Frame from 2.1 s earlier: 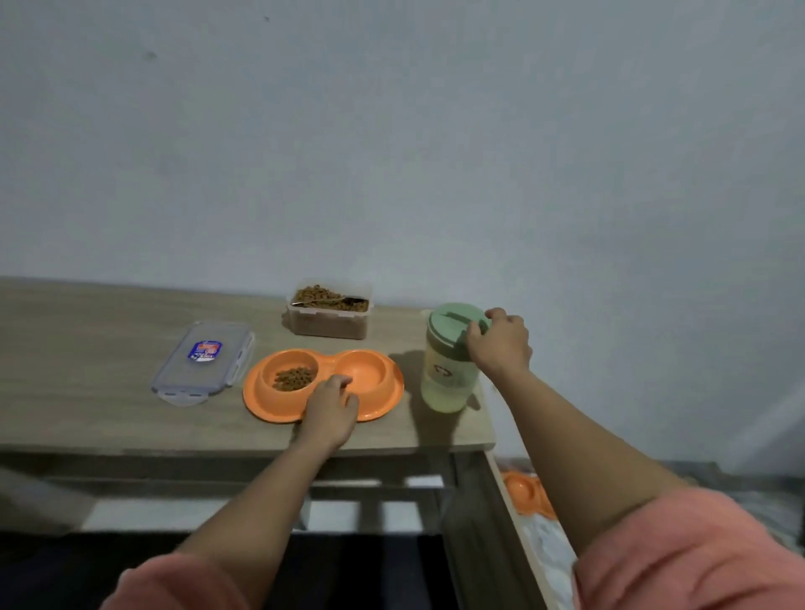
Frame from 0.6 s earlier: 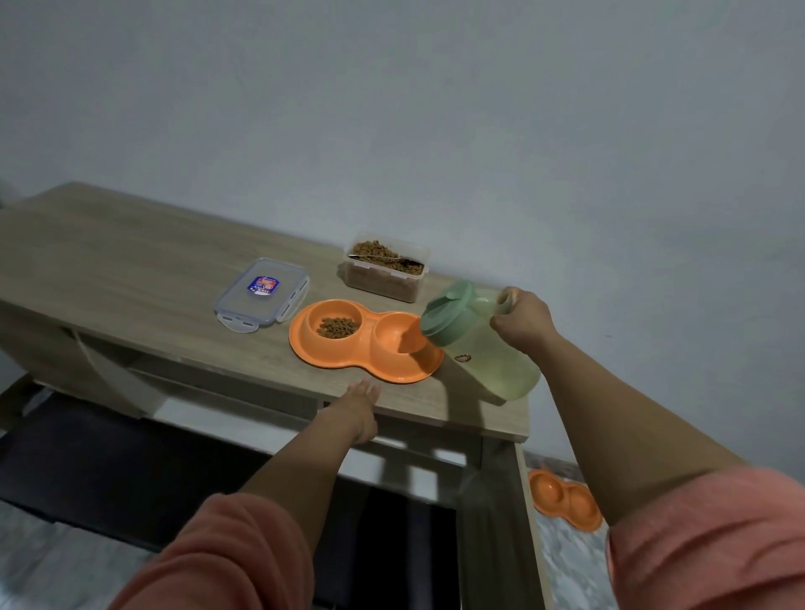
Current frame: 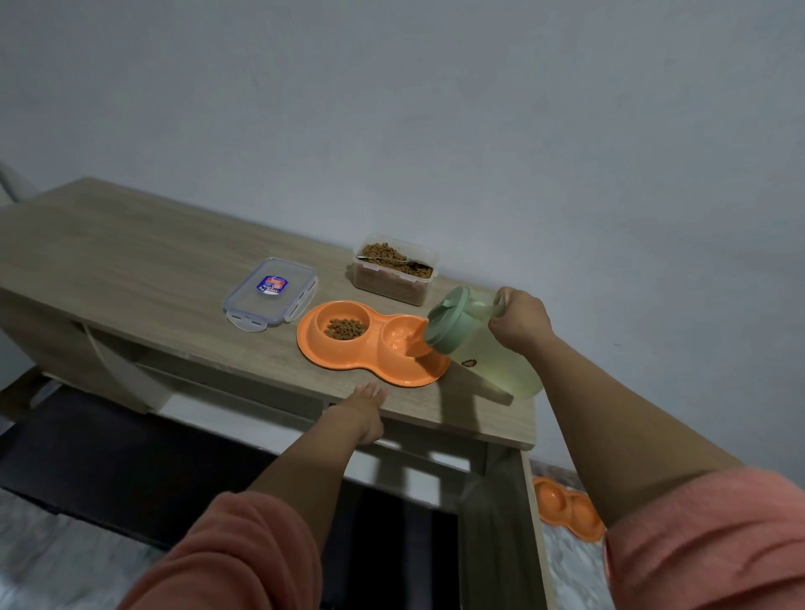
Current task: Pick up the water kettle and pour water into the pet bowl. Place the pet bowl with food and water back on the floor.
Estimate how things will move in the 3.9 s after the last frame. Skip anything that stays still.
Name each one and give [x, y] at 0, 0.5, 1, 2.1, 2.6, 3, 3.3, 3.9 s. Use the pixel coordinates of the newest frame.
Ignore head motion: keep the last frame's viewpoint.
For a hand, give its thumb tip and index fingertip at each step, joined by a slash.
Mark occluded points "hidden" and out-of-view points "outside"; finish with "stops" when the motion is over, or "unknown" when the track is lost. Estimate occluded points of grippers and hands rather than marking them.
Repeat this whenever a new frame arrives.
green-lidded water pitcher: [483, 343] [483, 347] [501, 342] stops
orange double pet bowl: [374, 343] [374, 343] [374, 343] [373, 341] [370, 354] [406, 422] [505, 531] [707, 591]
left hand: [372, 421]/[381, 381] [373, 422]/[380, 381] [381, 418]/[380, 382] [326, 319]/[302, 334] [320, 329]/[296, 338] [347, 388]/[320, 388] [435, 475]/[400, 464] [616, 506]/[553, 479]
right hand: [502, 319]/[497, 315] [513, 328]/[509, 316] [531, 356]/[540, 342] [414, 342]/[436, 371] [414, 362]/[431, 392] [463, 449]/[489, 488] [597, 604]/outside outside

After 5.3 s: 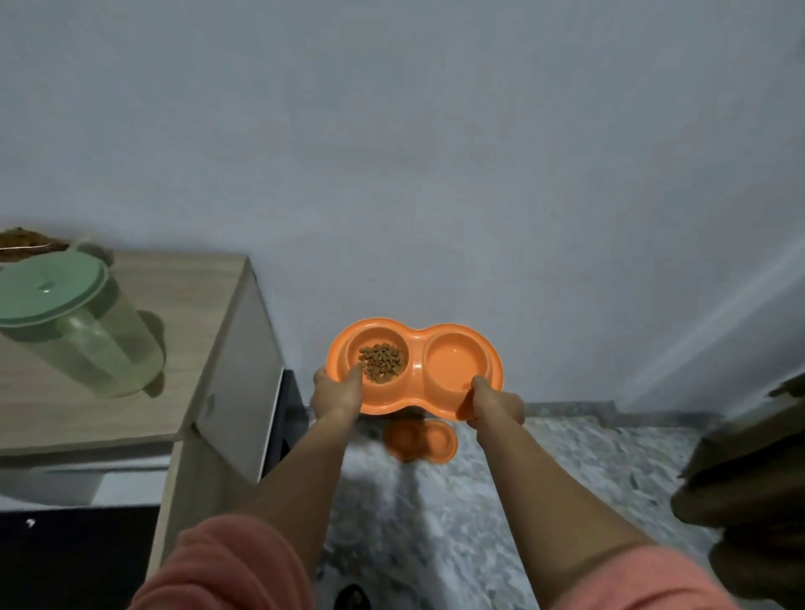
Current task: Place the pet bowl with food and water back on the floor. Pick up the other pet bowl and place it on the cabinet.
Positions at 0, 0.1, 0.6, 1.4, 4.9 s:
orange double pet bowl: [415, 367] [413, 356] [385, 393] [351, 440] [349, 444]
orange double pet bowl: [420, 440] [420, 440] [420, 440] [420, 440] [440, 386]
left hand: [357, 360]/[331, 369] [360, 359]/[330, 372] [348, 400]/[331, 412] [326, 441]/[320, 452] [406, 386]/[382, 405]
right hand: [469, 375]/[479, 398] [466, 370]/[476, 392] [421, 396]/[433, 409] [373, 434]/[384, 443] [467, 399]/[487, 419]

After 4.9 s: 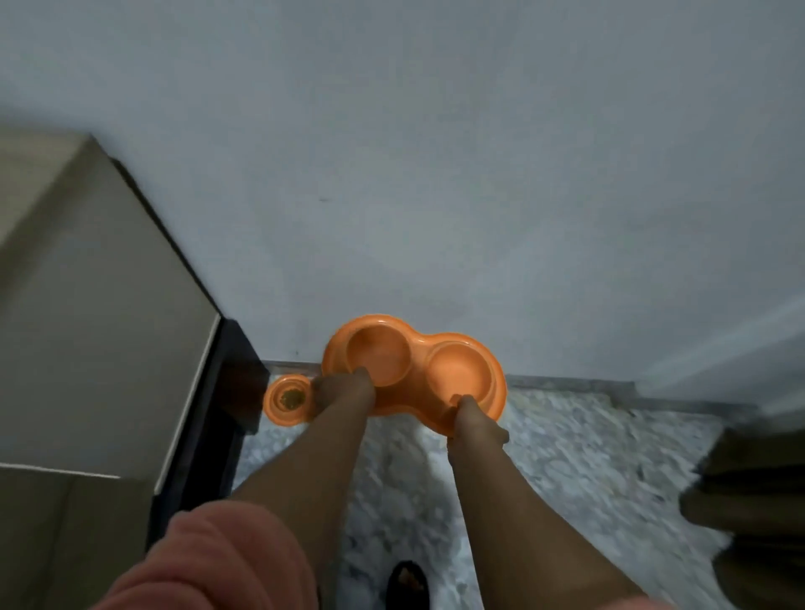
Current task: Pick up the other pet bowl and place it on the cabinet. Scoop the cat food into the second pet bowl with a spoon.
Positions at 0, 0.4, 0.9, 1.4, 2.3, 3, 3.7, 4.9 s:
orange double pet bowl: [415, 372] [376, 333] [117, 517] hidden outside outside outside outside
left hand: [363, 367]/[326, 389] [256, 333]/[205, 356] outside unknown
right hand: [454, 398]/[482, 426] [468, 382]/[509, 410] outside/[415, 575] unknown

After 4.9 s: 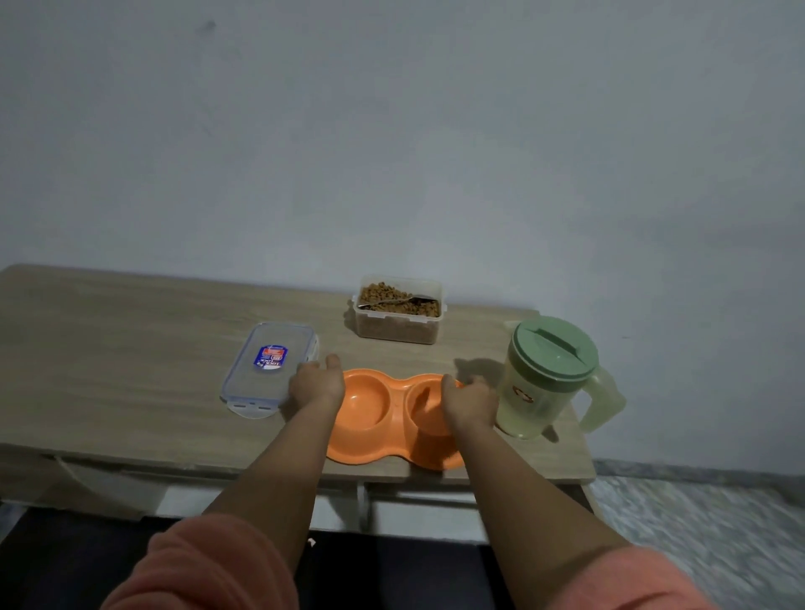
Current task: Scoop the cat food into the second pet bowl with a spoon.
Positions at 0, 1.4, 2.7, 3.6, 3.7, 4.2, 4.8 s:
clear plastic cat food container: [399, 311] [395, 306] [313, 345] [313, 347] [310, 347] [296, 361] [284, 366]
metal spoon: [398, 301] [398, 301] [322, 341] [373, 292] [372, 298] [363, 335] [369, 329]
left hand: [328, 356]/[314, 369] [356, 298]/[367, 306] [248, 325]/[306, 329] [247, 328]/[294, 347] [238, 332]/[290, 352] [229, 367]/[269, 369] [219, 378]/[248, 379]
right hand: [452, 375]/[475, 380] [408, 316]/[399, 323] [340, 321]/[313, 310] [377, 276]/[359, 291] [378, 285]/[361, 299] [374, 326]/[361, 336] [396, 321]/[381, 325]

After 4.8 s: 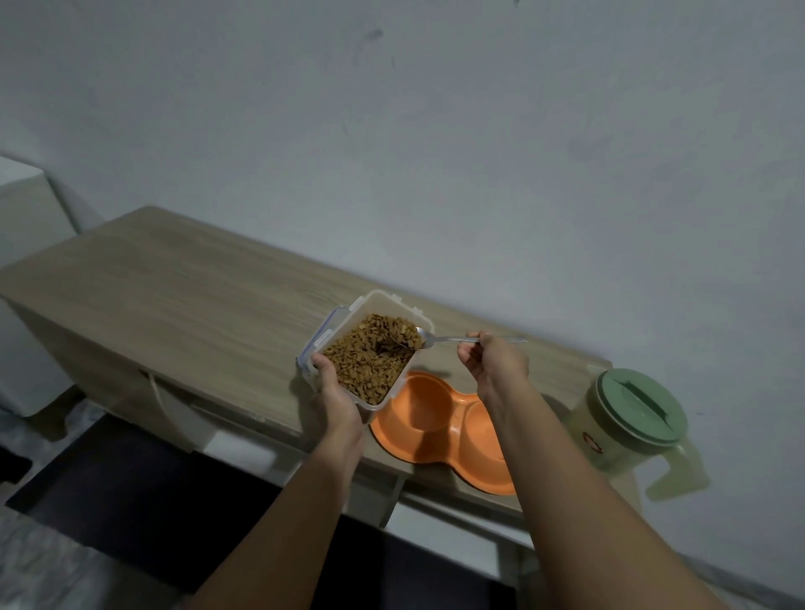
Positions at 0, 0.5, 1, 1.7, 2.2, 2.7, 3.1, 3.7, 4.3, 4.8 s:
metal spoon: [453, 338] [475, 369] [488, 319] [424, 342] [424, 352] [427, 348] [463, 342] [478, 335] [427, 325] [430, 346]
right hand: [482, 338]/[470, 338] [494, 355]/[481, 361] [513, 306]/[505, 308] [452, 322]/[433, 332] [451, 332]/[436, 344] [459, 335]/[447, 339] [507, 335]/[490, 339] [504, 320]/[494, 324] [467, 315]/[447, 315] [467, 332]/[447, 338]

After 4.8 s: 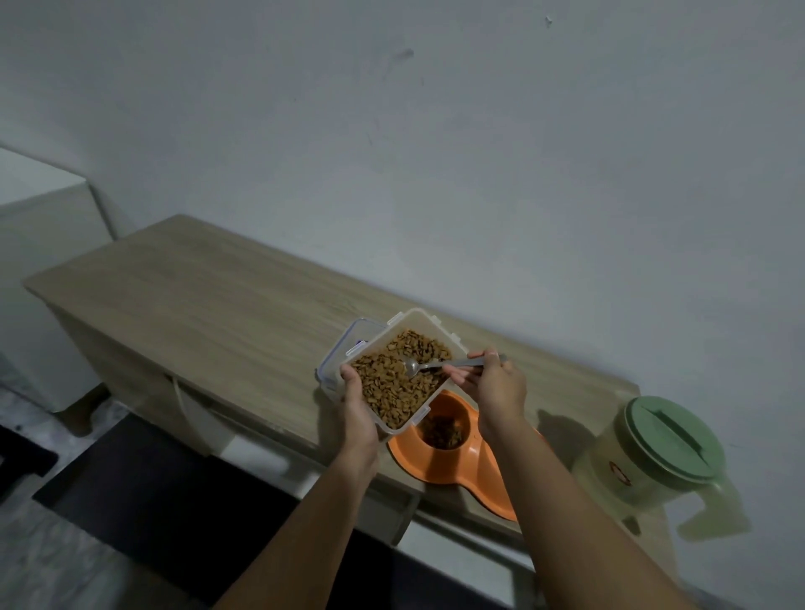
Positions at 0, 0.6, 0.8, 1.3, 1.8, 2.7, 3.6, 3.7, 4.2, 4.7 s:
clear plastic cat food container: [404, 372] [395, 372] [391, 367] [388, 360] [386, 360] [389, 355] [495, 339] [497, 338] [489, 339] [489, 332]
metal spoon: [450, 363] [462, 358] [473, 358] [490, 398] [449, 334] [394, 367] [492, 333] stops
left hand: [351, 362]/[366, 364] [343, 365]/[357, 369] [340, 362]/[354, 367] [343, 357]/[352, 364] [334, 344]/[364, 355] [337, 326]/[378, 352] [474, 302]/[464, 315] [474, 303]/[467, 320] [459, 309]/[448, 327] [461, 290]/[460, 317]
right hand: [489, 352]/[468, 357] [517, 356]/[496, 355] [531, 358]/[510, 357] [517, 383]/[500, 388] [449, 347]/[438, 333] [395, 378]/[389, 347] [553, 354]/[536, 366] [554, 349]/[536, 362] [536, 345]/[523, 355] [543, 336]/[538, 354]

